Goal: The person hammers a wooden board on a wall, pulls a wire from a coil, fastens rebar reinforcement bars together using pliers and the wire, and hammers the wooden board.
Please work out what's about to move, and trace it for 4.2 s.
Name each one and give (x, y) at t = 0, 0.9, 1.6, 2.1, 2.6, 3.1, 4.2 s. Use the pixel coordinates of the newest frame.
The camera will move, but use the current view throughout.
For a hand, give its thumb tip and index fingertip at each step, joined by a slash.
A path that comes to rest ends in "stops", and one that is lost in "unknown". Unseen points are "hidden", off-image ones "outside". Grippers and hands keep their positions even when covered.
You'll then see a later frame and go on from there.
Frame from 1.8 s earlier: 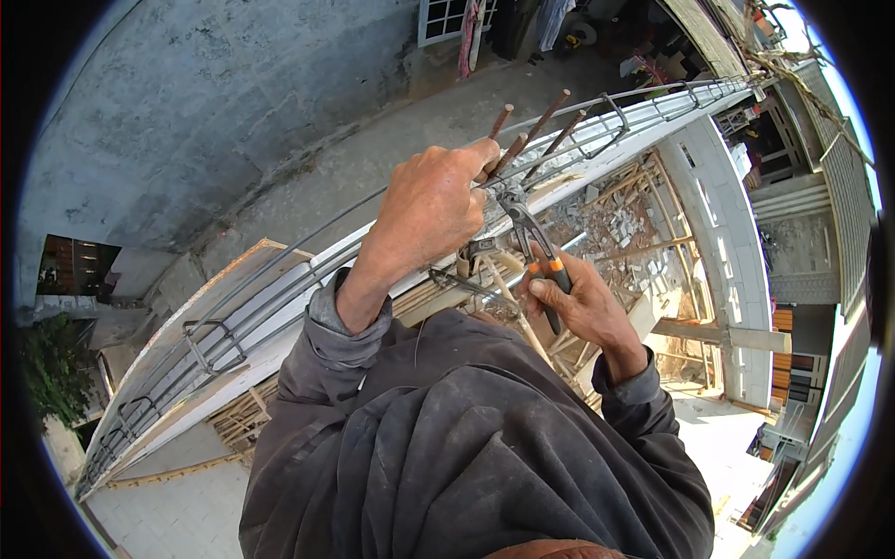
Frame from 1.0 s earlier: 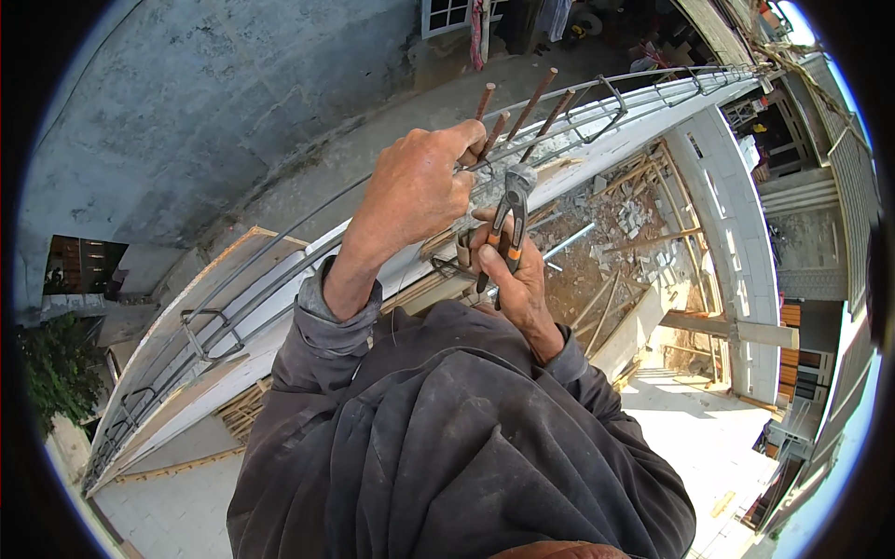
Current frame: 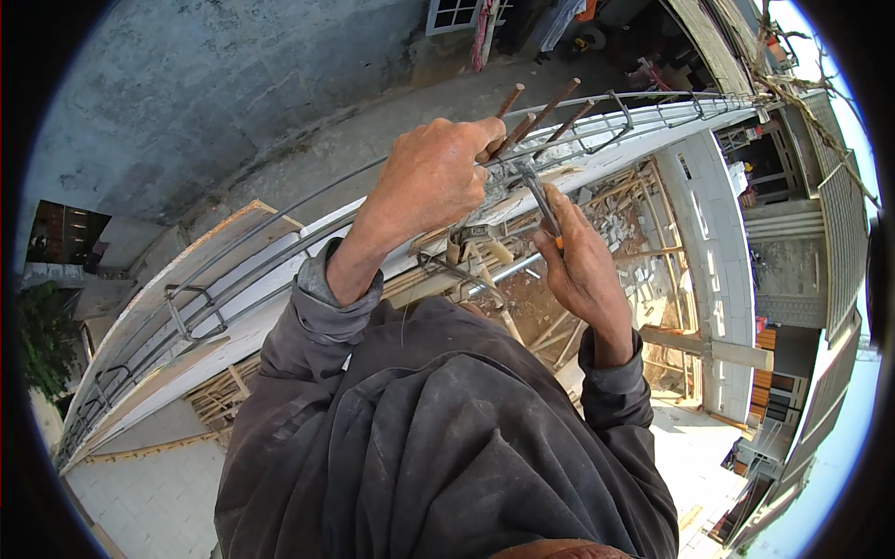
pliers with black and orange handles: (544, 210) (517, 250) (511, 247) (542, 216) (496, 234) (508, 224) (522, 243)
thin tie wire: (414, 291) (566, 199) (501, 181) (493, 183) (478, 166) (459, 166) (483, 176)
left hand: (469, 169)/(481, 149) (461, 166)/(473, 147) (459, 169)/(471, 149) (463, 171)/(476, 151) (444, 161)/(462, 143) (443, 167)/(459, 147) (483, 148)/(485, 130)
right hand: (541, 234)/(548, 183) (513, 266)/(482, 236) (525, 261)/(484, 260) (551, 241)/(565, 210) (491, 261)/(482, 258) (520, 258)/(552, 215) (545, 264)/(507, 241)

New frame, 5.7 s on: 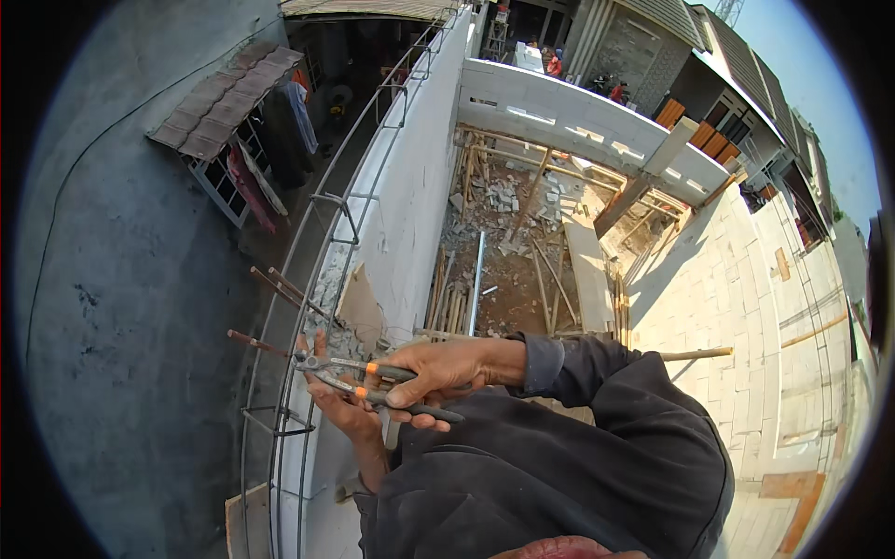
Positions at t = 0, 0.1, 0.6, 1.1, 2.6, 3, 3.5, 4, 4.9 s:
pliers with black and orange handles: (364, 380) (365, 379) (363, 350) (358, 380) (360, 368) (380, 383) (422, 329) (441, 294) (388, 216)
thin tie wire: hidden hidden hidden hidden hidden hidden (374, 366) (391, 320) (349, 253)
left hand: (308, 384)/(313, 342) (303, 380)/(311, 342) (313, 356)/(337, 338) (294, 367)/(327, 329) (306, 350)/(334, 348) (335, 368)/(347, 362) (330, 367)/(359, 364) (354, 315)/(396, 297) (351, 315)/(356, 306)
right hand: (389, 395)/(376, 397) (397, 406)/(374, 395) (416, 360)/(385, 324) (393, 391)/(398, 417) (400, 374)/(380, 348) (405, 400)/(387, 397) (413, 357)/(409, 334) (415, 330)/(413, 328) (374, 253)/(375, 250)

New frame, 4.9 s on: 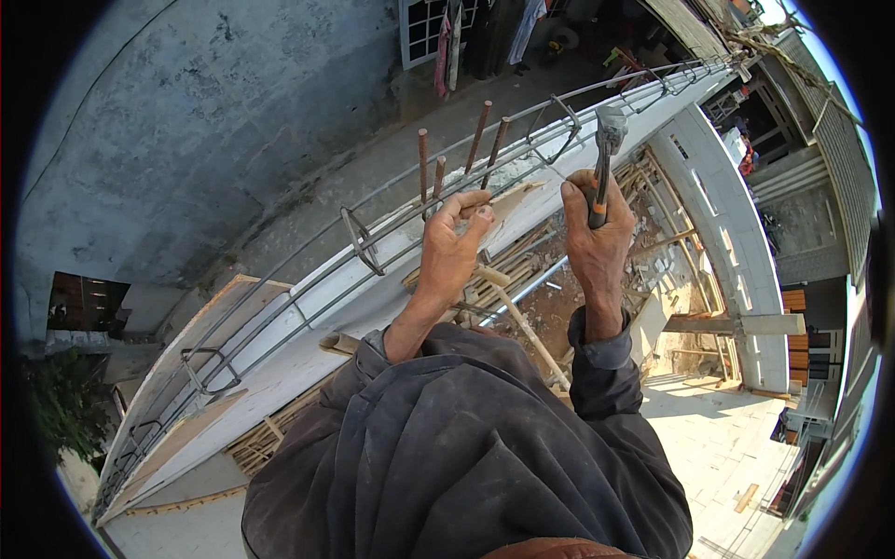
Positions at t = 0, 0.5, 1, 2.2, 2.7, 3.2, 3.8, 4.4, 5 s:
pliers with black and orange handles: (603, 170) (516, 125) (477, 130) (474, 235) (505, 258) (538, 248) (530, 245) (521, 260) (521, 250)
thin tie wire: (543, 165) (499, 176) (471, 179) (470, 193) (494, 189) (499, 197) (494, 198) (476, 213) (492, 211)
left hand: (497, 211)/(503, 208) (469, 182)/(476, 170) (463, 177)/(464, 175) (454, 178)/(469, 178) (500, 185)/(492, 206) (498, 198)/(494, 200) (491, 203)/(489, 196) (457, 227)/(450, 224) (502, 228)/(487, 222)
right hand: (567, 185)/(568, 183) (522, 154)/(531, 151) (492, 156)/(500, 149) (476, 241)/(485, 204) (499, 269)/(506, 234) (534, 270)/(540, 229) (522, 267)/(535, 216) (521, 272)/(492, 257) (520, 285)/(540, 236)

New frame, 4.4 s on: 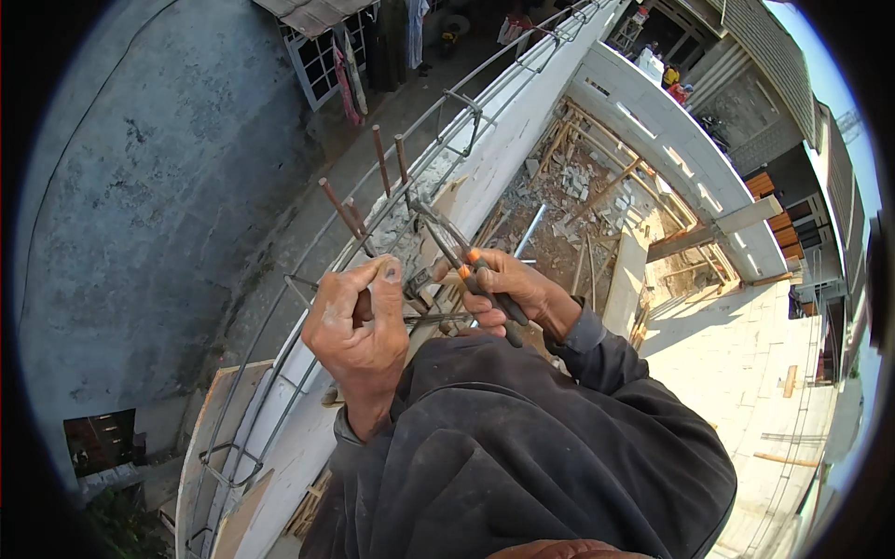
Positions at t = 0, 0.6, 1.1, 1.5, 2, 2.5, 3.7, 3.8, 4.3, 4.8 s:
pliers with black and orange handles: (463, 261) (461, 252) (448, 273) (427, 271) (431, 271) (435, 321) (489, 222) (481, 225) (470, 229) (471, 233)
thin tie wire: (400, 238) (418, 227) (409, 209) (406, 208) (402, 208) (398, 208) (424, 202) (423, 200) (413, 202) (414, 202)
left hand: (384, 260)/(378, 259) (433, 240)/(419, 238) (390, 208)/(428, 199) (373, 199)/(404, 183) (374, 199)/(399, 198) (386, 207)/(406, 214) (415, 213)/(422, 206) (414, 214)/(421, 208) (418, 213)/(428, 214) (407, 216)/(417, 211)
right hand: (466, 274)/(437, 269) (474, 284)/(474, 231) (469, 317)/(421, 294) (455, 325)/(411, 289) (462, 321)/(423, 278) (470, 350)/(430, 322) (507, 259)/(495, 207) (499, 260)/(482, 208) (506, 262)/(477, 207) (492, 258)/(480, 223)

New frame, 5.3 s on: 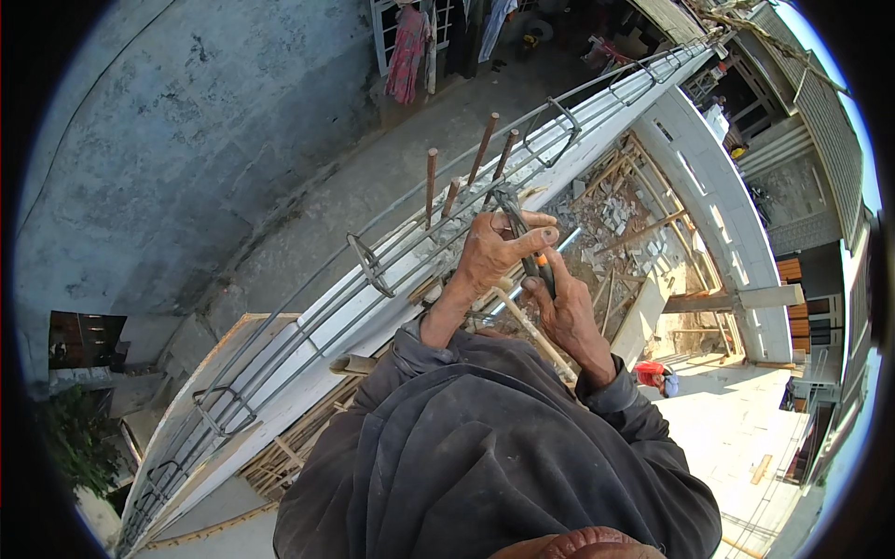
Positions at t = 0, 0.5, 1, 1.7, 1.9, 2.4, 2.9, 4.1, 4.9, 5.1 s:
pliers with black and orange handles: (529, 245) (531, 256) (545, 238) (580, 214) (562, 228) (552, 236) (543, 246) (542, 276) (666, 298) (676, 233)
thin tie wire: hidden hidden hidden hidden hidden hidden (504, 210) (511, 211) (514, 223) (521, 253)
left hand: (548, 234)/(547, 223) (551, 236)/(568, 227) (551, 208)/(556, 224) (547, 158)/(574, 188) (546, 190)/(575, 218) (553, 197)/(566, 224) (532, 241)/(513, 231) (514, 226)/(509, 229) (507, 224)/(509, 230) (536, 252)/(531, 249)
right hand: (527, 278)/(533, 246) (565, 285)/(523, 290) (549, 264)/(557, 269) (619, 234)/(615, 198) (583, 256)/(584, 242) (556, 288)/(574, 233) (549, 283)/(532, 296) (545, 313)/(512, 310) (657, 357)/(622, 327) (610, 285)/(622, 257)

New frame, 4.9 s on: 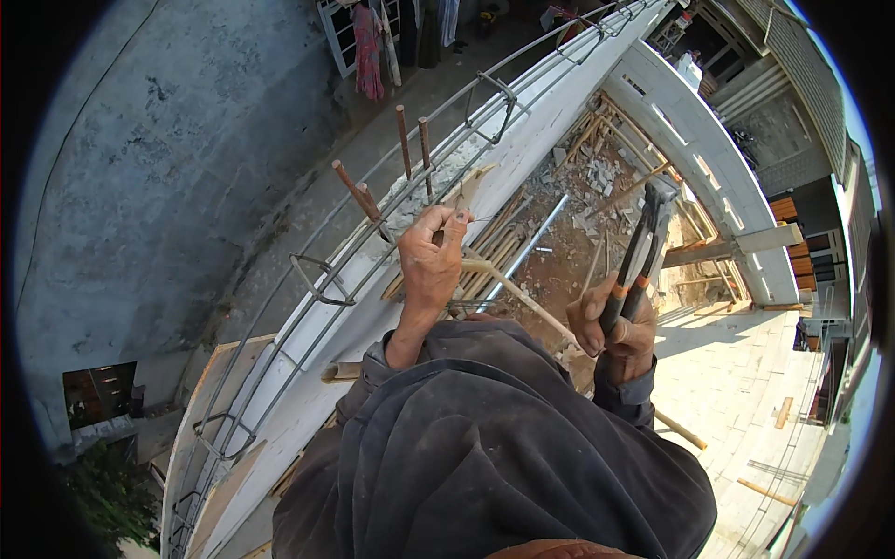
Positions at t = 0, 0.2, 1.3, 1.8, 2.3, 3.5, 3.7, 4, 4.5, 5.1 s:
pliers with black and orange handles: (636, 266) (640, 191) (565, 236) (479, 197) (479, 198) (461, 174) (471, 173) (402, 169) (430, 170) (470, 176)
thin tie wire: (468, 207) (478, 238) (473, 260) (372, 204) (400, 187) (408, 174) (418, 171) (403, 167) (377, 162) (386, 159)
left hand: (460, 210)/(465, 216) (493, 234)/(489, 232) (445, 249)/(440, 249) (303, 164)/(292, 187) (387, 146)/(385, 157) (400, 127)/(411, 142) (403, 124)/(414, 139) (359, 125)/(371, 135) (357, 118)/(362, 122) (353, 108)/(361, 119)
right hand: (633, 332)/(591, 303) (571, 259)/(584, 226) (500, 265)/(493, 259) (452, 240)/(448, 239) (432, 213)/(426, 214) (418, 199)/(411, 201) (415, 201)/(410, 203) (390, 221)/(390, 204) (399, 200)/(410, 180) (420, 206)/(425, 188)

